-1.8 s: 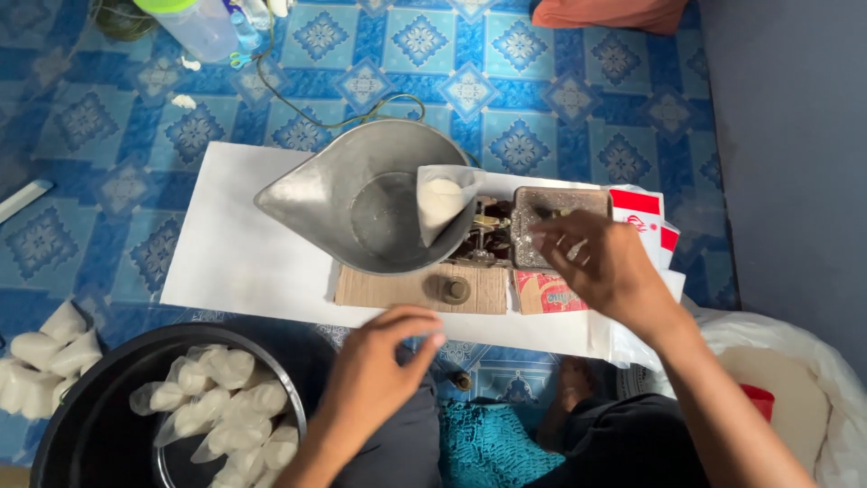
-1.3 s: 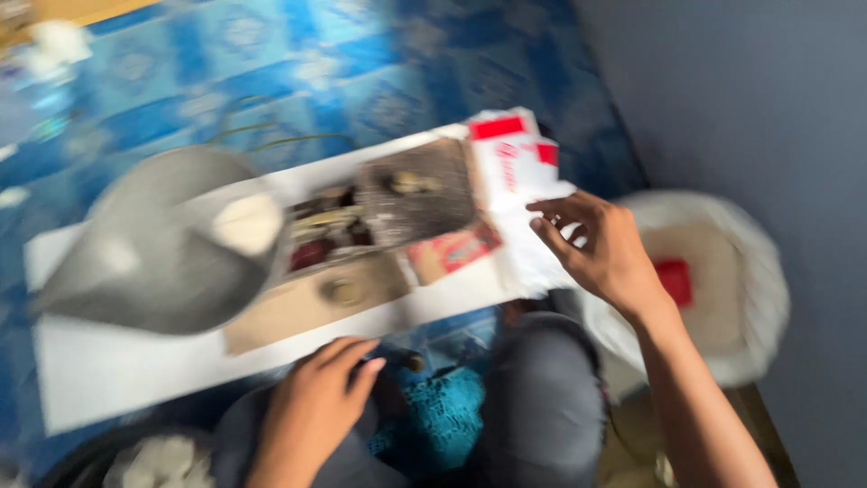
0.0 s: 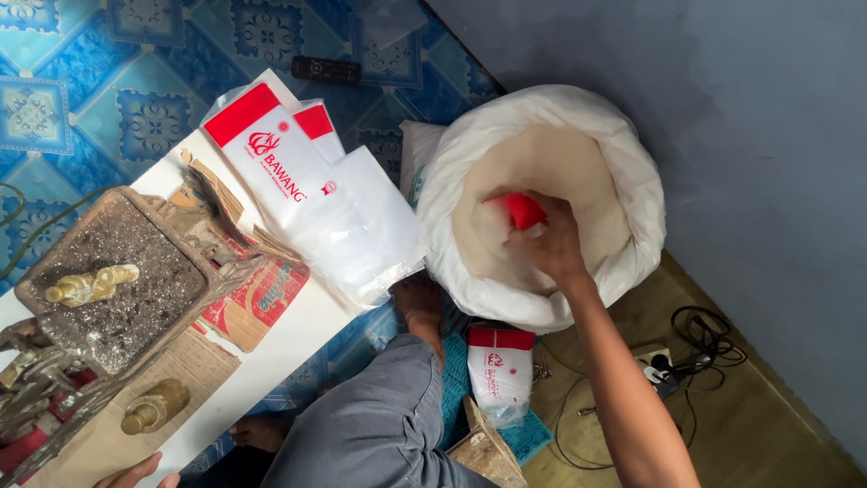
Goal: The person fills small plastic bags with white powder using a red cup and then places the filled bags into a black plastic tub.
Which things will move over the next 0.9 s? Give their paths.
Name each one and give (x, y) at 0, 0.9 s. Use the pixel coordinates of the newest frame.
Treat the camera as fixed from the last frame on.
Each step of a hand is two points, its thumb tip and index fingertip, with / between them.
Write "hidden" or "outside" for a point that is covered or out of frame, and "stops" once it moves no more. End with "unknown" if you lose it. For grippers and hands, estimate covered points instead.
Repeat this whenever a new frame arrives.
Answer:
red plastic cup: (522, 210) (550, 210)
right hand: (508, 238)/(518, 196) (556, 220)/(566, 185)

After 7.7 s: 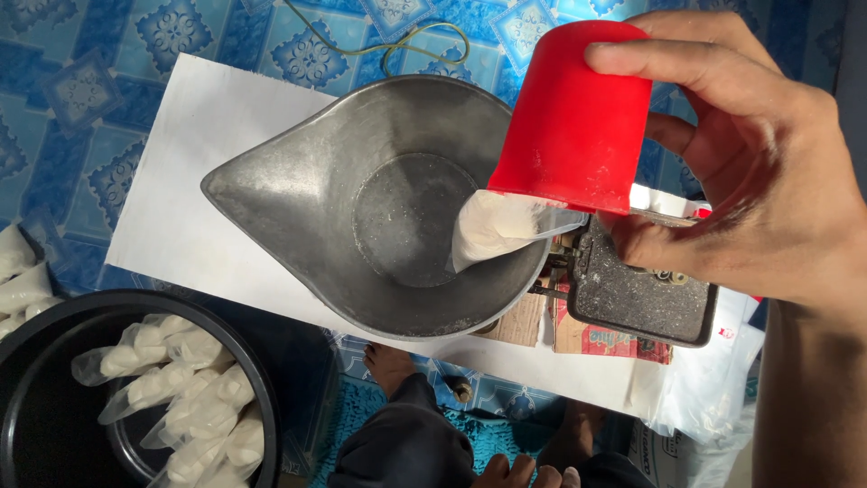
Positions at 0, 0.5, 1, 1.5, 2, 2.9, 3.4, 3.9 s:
red plastic cup: (574, 117) (573, 116) (609, 110) (642, 96) (590, 130) (568, 136) (565, 141) (597, 123)
right hand: (609, 237)/(607, 55) (609, 232)/(603, 57) (656, 137)/(638, 27) (715, 96)/(652, 58) (631, 217)/(640, 51) (596, 250)/(608, 77) (599, 249)/(599, 89) (647, 169)/(642, 38)

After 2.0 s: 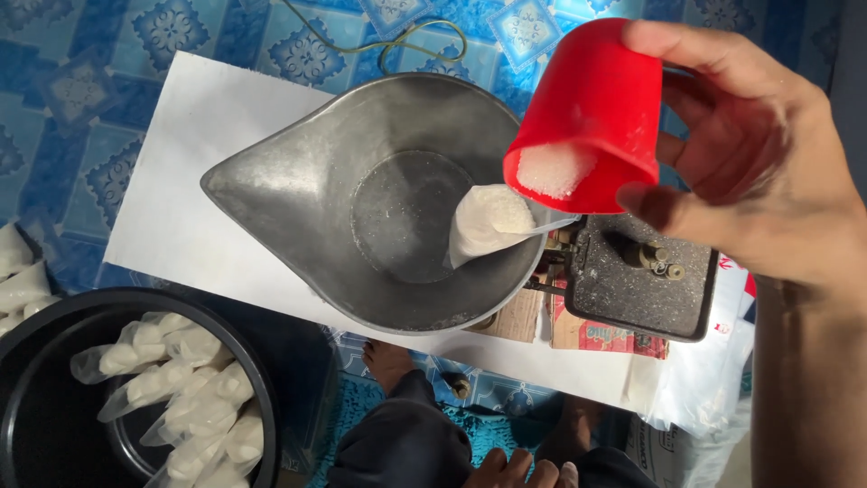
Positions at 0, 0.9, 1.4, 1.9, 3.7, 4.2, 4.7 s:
red plastic cup: (589, 118) (568, 124) (564, 129) (596, 112) (577, 120) (563, 124) (575, 112)
right hand: (629, 204)/(638, 39) (595, 237)/(606, 64) (597, 236)/(598, 77) (645, 156)/(640, 28) (603, 225)/(619, 51) (592, 233)/(600, 65) (611, 206)/(628, 36)

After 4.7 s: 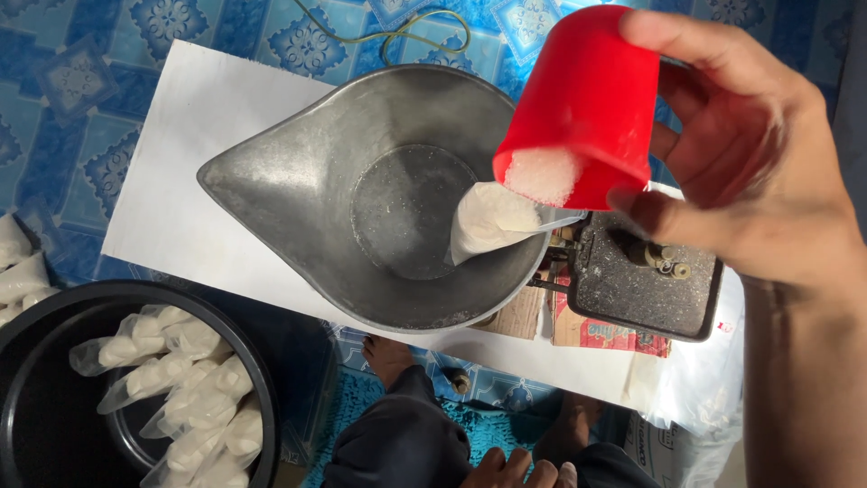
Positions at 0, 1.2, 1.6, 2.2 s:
red plastic cup: (581, 108) (644, 78) (642, 82) (635, 89)
right hand: (617, 207)/(638, 30) (719, 80)/(656, 35) (717, 87)/(654, 31) (697, 105)/(645, 33)

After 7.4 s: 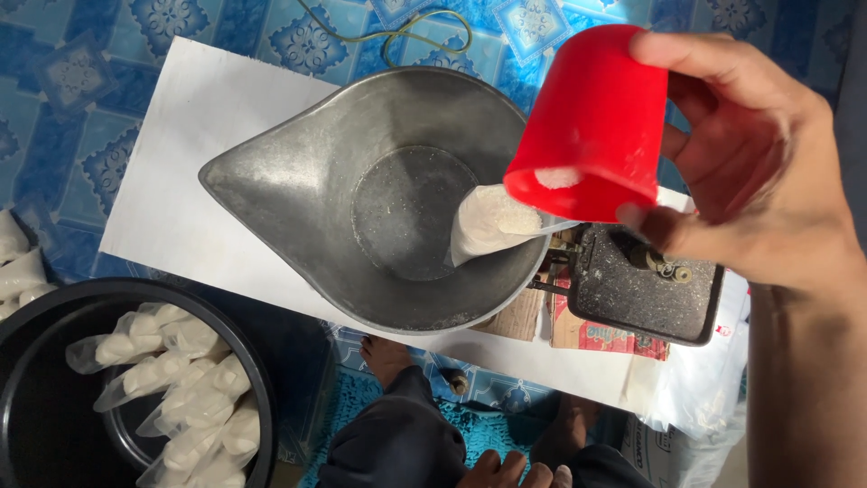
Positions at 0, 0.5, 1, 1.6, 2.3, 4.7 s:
red plastic cup: (592, 123) (569, 131) (614, 91) (634, 80) (827, 174) outside
right hand: (624, 222)/(648, 48) (609, 236)/(617, 76) (677, 111)/(625, 32) (712, 70)/(643, 35) outside/(832, 121) outside

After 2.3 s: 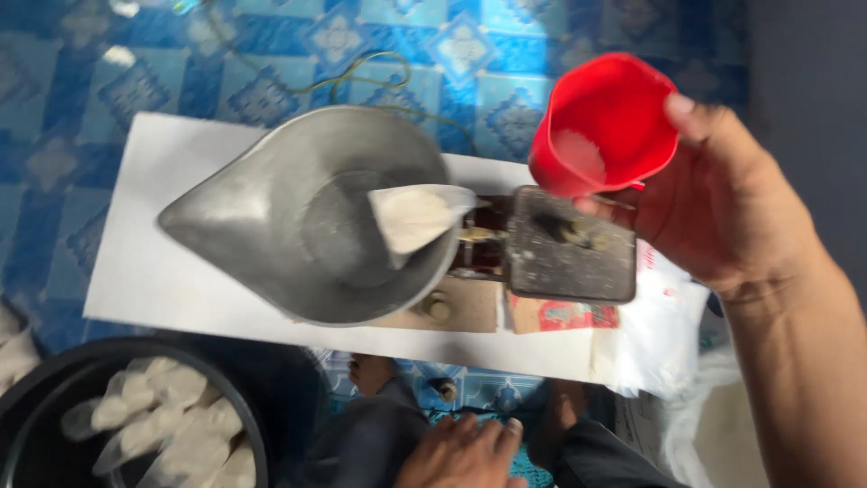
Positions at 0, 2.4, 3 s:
red plastic cup: (606, 125) (836, 444) (698, 303)
left hand: (516, 477)/(514, 423) (380, 369)/(380, 337) (520, 472)/(514, 412)
right hand: (676, 112)/(611, 87) (837, 455)/(854, 467) (758, 319)/(704, 274)

